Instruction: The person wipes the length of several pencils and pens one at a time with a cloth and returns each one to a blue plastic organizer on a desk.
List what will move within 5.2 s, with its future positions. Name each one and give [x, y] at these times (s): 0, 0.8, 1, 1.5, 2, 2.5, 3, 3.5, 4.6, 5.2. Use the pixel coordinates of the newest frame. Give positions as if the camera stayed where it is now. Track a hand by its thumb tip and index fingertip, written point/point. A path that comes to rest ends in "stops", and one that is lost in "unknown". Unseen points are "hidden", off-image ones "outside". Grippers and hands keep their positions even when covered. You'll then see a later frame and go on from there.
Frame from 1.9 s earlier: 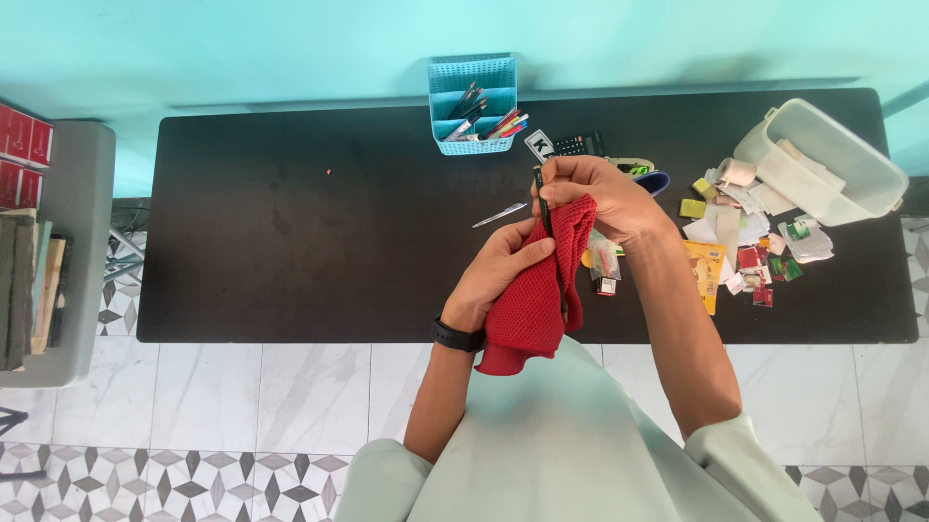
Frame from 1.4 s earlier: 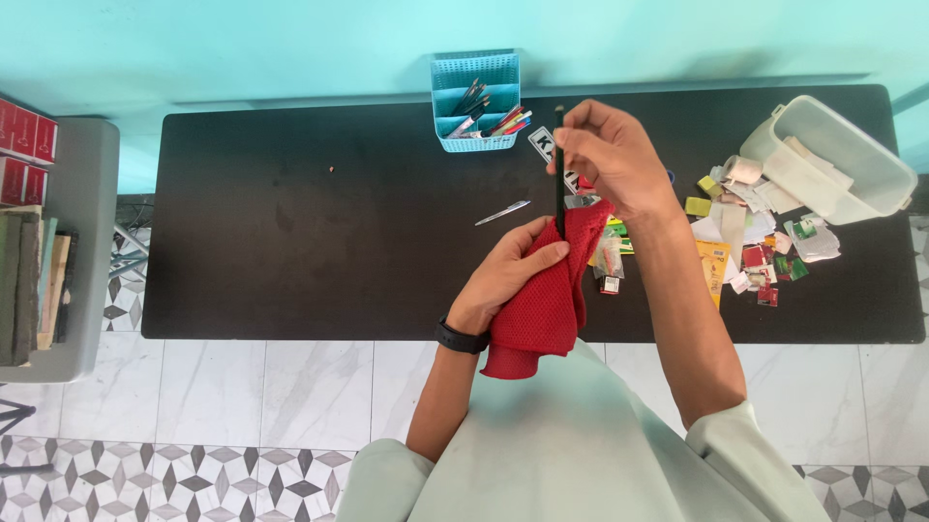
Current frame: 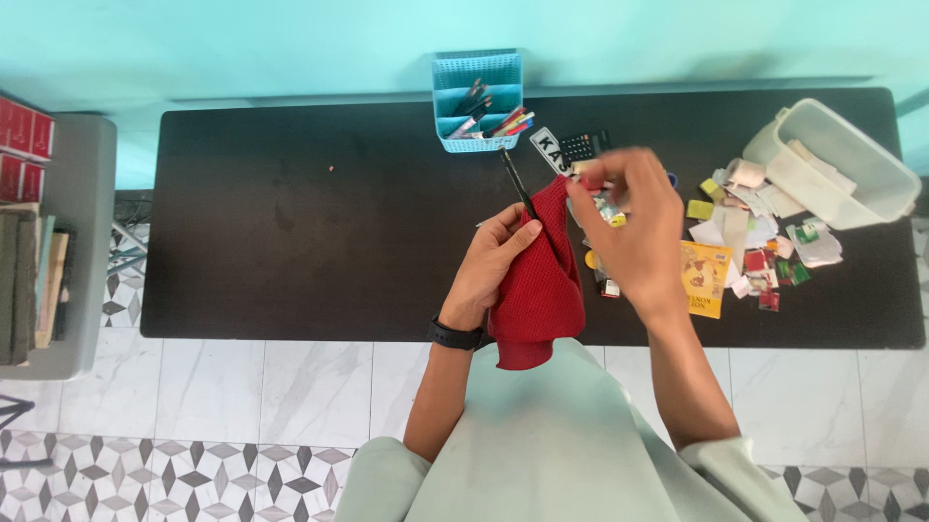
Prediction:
red knitted cloth: [539, 283] [527, 272] [523, 265] [520, 260] [531, 278] [537, 290] [528, 275] [533, 272] [534, 285] [525, 267]
dark green pencil: [528, 207] [526, 199] [531, 215] [548, 250] [542, 226] [537, 204] [546, 248] [554, 257] [531, 210] [552, 264]
left hand: [536, 224]/[548, 215] [527, 205]/[538, 197] [519, 201]/[530, 193] [508, 201]/[515, 184] [534, 218]/[541, 204] [553, 232]/[557, 218] [527, 212]/[535, 199] [519, 211]/[524, 196] [545, 223]/[551, 220] [514, 205]/[524, 196]
right hand: [575, 191]/[591, 174] [559, 266]/[565, 260] [565, 280]/[570, 276] [587, 308]/[595, 303] [570, 290]/[574, 281] [564, 269]/[570, 254] [576, 316]/[584, 307] [593, 322]/[599, 318] [563, 277]/[570, 266] [586, 319]/[590, 316]

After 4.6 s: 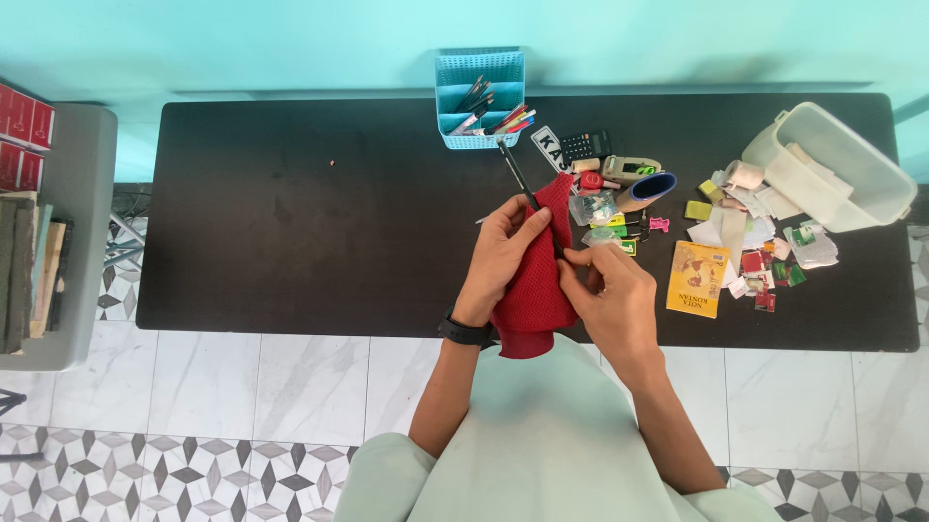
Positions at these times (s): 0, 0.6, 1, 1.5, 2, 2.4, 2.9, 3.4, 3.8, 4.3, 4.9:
red knitted cloth: [534, 276] [525, 258] [540, 273] [538, 275] [532, 268] [544, 301] [542, 305] [547, 308] [541, 280] stops
dark green pencil: [531, 200] [553, 255] [550, 218] [533, 187] [541, 224] [566, 266] [567, 238] [605, 150] [592, 239] [569, 245] [567, 252]
left hand: [546, 213]/[552, 210] [515, 195]/[524, 186] [549, 210]/[555, 210] [552, 211]/[560, 213] [534, 202]/[547, 202] [567, 244]/[580, 236] [572, 250]/[582, 240] [562, 249]/[570, 237] [518, 213]/[545, 212] [535, 220]/[559, 205] [545, 226]/[555, 221]
right hand: [563, 267]/[571, 256] [586, 310]/[590, 306] [575, 285]/[583, 275] [559, 250]/[567, 237] [585, 290]/[593, 277] [575, 201]/[552, 212] [568, 176]/[569, 185] [637, 87]/[628, 100] [597, 179]/[599, 178] [545, 205]/[557, 193] [529, 213]/[562, 179]

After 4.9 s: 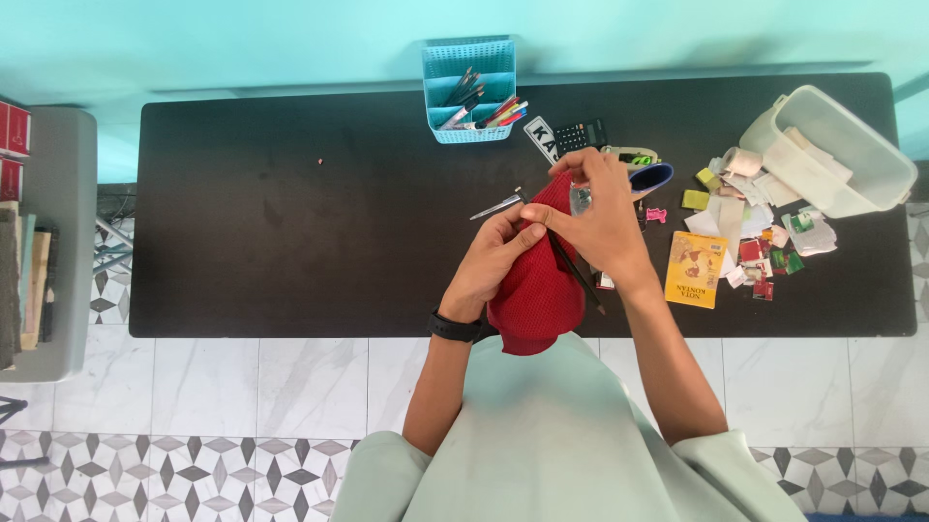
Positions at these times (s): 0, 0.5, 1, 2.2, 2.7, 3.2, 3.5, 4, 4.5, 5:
red knitted cloth: [539, 278] [517, 256] [518, 251] [560, 287] [553, 289] [560, 311] [547, 307] [505, 264] [498, 283] [499, 279]
dark green pencil: [562, 252] [521, 208] [537, 235] [552, 217] [565, 262] [551, 246] [544, 249] [540, 247] [550, 194] [525, 177]
left hand: [539, 226]/[549, 219] [506, 192]/[522, 186] [508, 192]/[519, 174] [553, 224]/[562, 223] [539, 231]/[544, 218] [560, 250]/[567, 242] [548, 245]/[555, 240] [485, 203]/[497, 199] [506, 222]/[517, 215] [523, 222]/[525, 211]
right hand: [522, 214]/[555, 177] [548, 248]/[555, 247] [568, 270]/[560, 287] [581, 255]/[590, 263] [603, 305]/[605, 306] [579, 282]/[595, 281] [564, 271]/[580, 266] [554, 270]/[564, 255] [575, 174]/[572, 161] [518, 142]/[520, 133]

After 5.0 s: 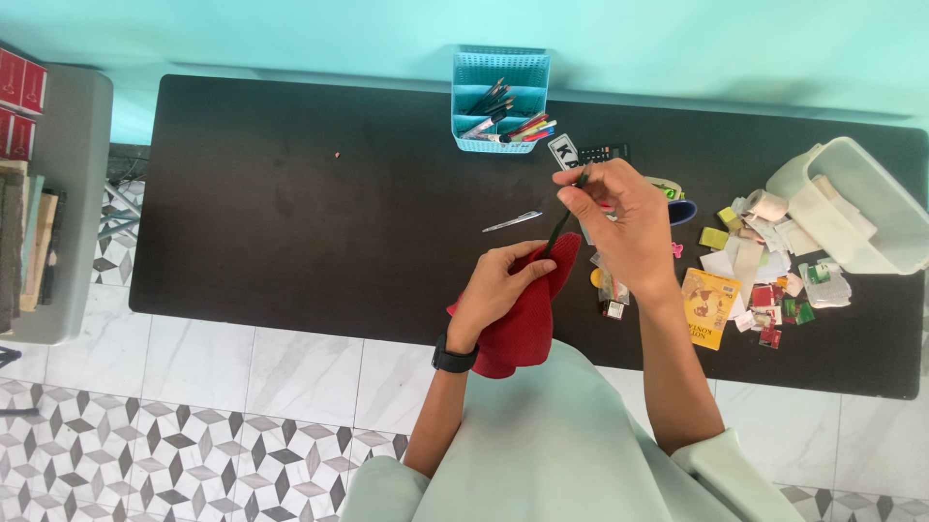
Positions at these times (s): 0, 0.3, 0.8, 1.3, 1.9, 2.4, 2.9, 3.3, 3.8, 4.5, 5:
red knitted cloth: [520, 316] [518, 305] [494, 288] [478, 270] [480, 272] [503, 271] [552, 300] [592, 279] [637, 330] [648, 349] [612, 379]
dark green pencil: [562, 222] [560, 198] [523, 107] [488, 111] [477, 118] hidden hidden hidden hidden hidden hidden
clear pen with blue top: [512, 222] [512, 222] [512, 222] [512, 222] [512, 222] [512, 222] [512, 246] [553, 219] [629, 279] [641, 334] [602, 374]
left hand: [552, 262]/[554, 248] [542, 254]/[542, 241] [485, 233]/[497, 233] [462, 219]/[476, 226] [467, 223]/[480, 228] [493, 227]/[492, 229] [502, 261]/[498, 260] [544, 249]/[552, 239] [599, 301]/[609, 272] [609, 346]/[619, 297] [577, 348]/[595, 328]
right hand: [563, 192]/[565, 181] [563, 160]/[572, 142] [550, 82]/[549, 75] [504, 101]/[506, 96] [498, 124]/[504, 109] [496, 237]/[518, 222] [542, 265]/[569, 244] [591, 286]/[578, 255] [629, 336]/[615, 325] [647, 357]/[631, 336] [612, 399]/[591, 388]

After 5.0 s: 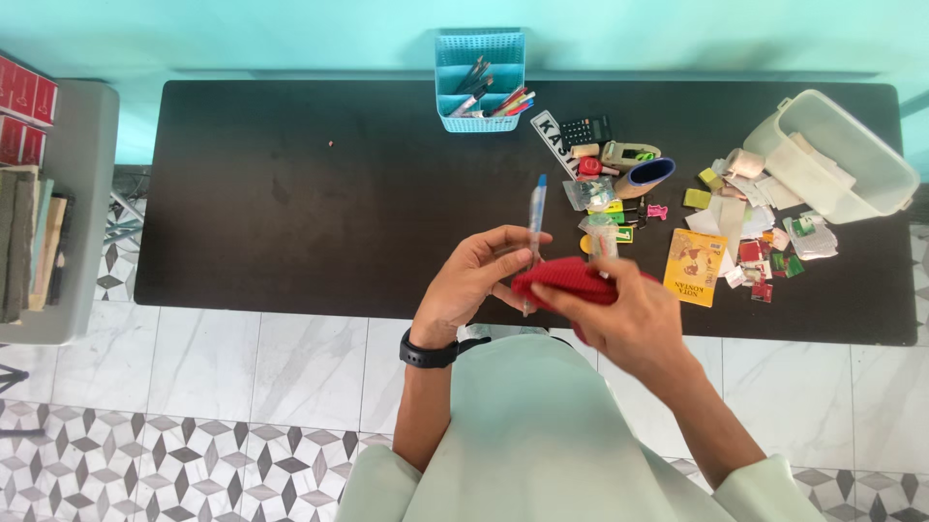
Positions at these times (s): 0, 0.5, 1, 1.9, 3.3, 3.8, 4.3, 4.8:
red knitted cloth: [566, 286] [566, 277] [577, 235] [566, 258] [572, 249] [587, 210] [579, 203] [576, 208]
clear pen with blue top: [534, 242] [494, 257] [502, 246] [506, 190] [501, 172] [519, 175] [527, 183] [528, 192]
left hand: [527, 251]/[547, 240] [522, 261]/[532, 213] [535, 274]/[542, 227] [519, 241]/[537, 214] [507, 199]/[520, 186] [530, 216]/[541, 200] [541, 227]/[544, 200] [540, 234]/[532, 190]
right hand: [570, 309]/[545, 293] [561, 294]/[540, 285] [582, 260]/[556, 243] [568, 276]/[542, 257] [581, 273]/[533, 256] [595, 226]/[553, 210] [587, 219]/[545, 202] [585, 225]/[543, 206]

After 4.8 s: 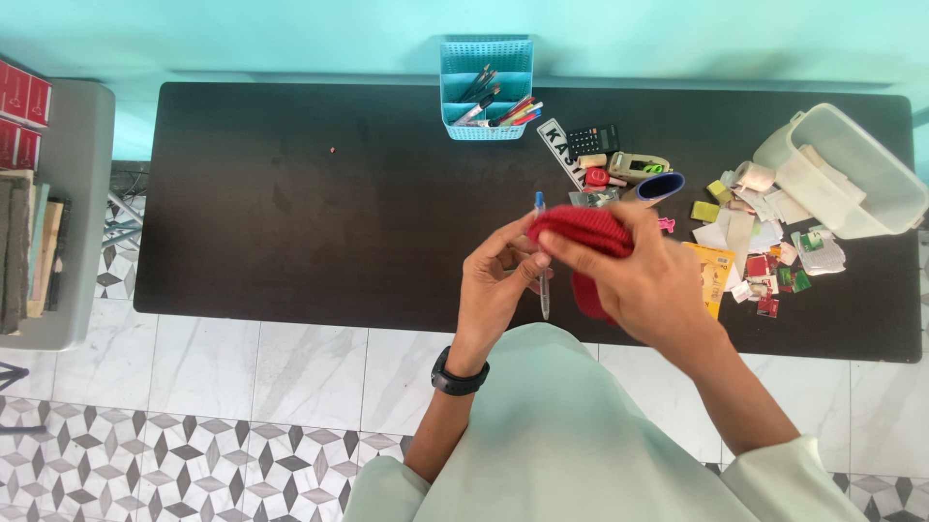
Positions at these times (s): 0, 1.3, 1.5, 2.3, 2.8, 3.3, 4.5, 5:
red knitted cloth: [584, 236] [591, 216] [583, 214] [582, 231] [578, 282] [586, 218] [584, 281] [587, 257]
clear pen with blue top: [543, 257] [547, 251] [546, 252] [539, 234] [521, 201] [541, 216] [522, 202] [535, 227]
left hand: [545, 260]/[537, 214] [544, 260]/[542, 212] [540, 252]/[541, 208] [533, 232]/[543, 201] [512, 201]/[520, 167] [532, 211]/[547, 183] [519, 205]/[531, 168] [531, 223]/[535, 209]
right hand: [592, 253]/[550, 235] [598, 236]/[561, 207] [589, 237]/[552, 205] [590, 249]/[552, 221] [584, 300]/[551, 278] [592, 243]/[558, 205] [593, 299]/[551, 283] [596, 275]/[558, 258]

